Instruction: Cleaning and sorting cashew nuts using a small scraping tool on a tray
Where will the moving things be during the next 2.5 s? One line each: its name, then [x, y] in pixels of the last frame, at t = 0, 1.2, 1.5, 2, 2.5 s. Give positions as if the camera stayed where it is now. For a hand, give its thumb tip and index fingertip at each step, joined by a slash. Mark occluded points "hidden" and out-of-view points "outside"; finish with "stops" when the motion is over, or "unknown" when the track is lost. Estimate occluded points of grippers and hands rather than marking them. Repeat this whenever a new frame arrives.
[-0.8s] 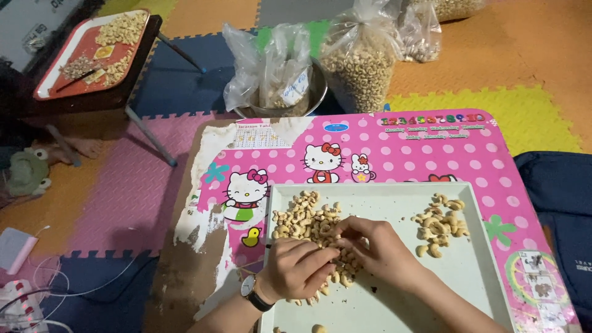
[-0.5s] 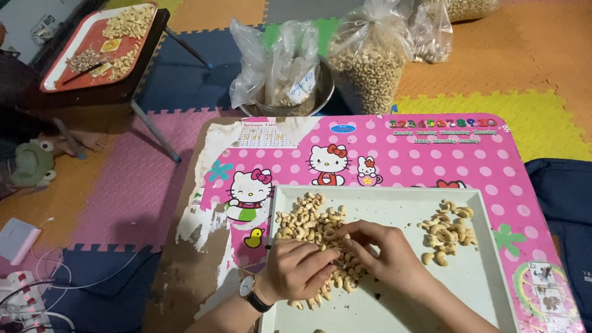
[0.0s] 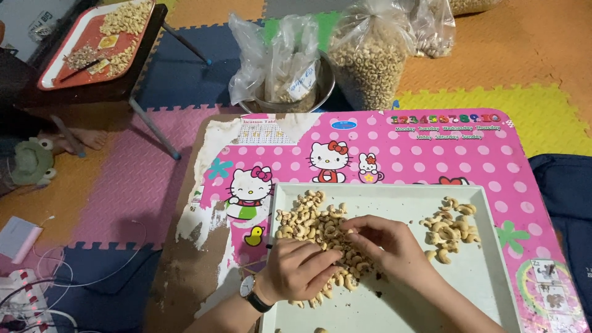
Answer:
cashew nut: [351, 231] [345, 235] [346, 237] [349, 236] [377, 225]
left hand: [333, 261]/[337, 254] [322, 247]/[345, 222] [322, 244]/[341, 222] [327, 249]/[345, 223] [315, 235]/[323, 216]
right hand: [351, 240]/[342, 232] [352, 246]/[343, 234] [353, 239]/[339, 227] [356, 239]/[342, 229] [384, 227]/[374, 220]

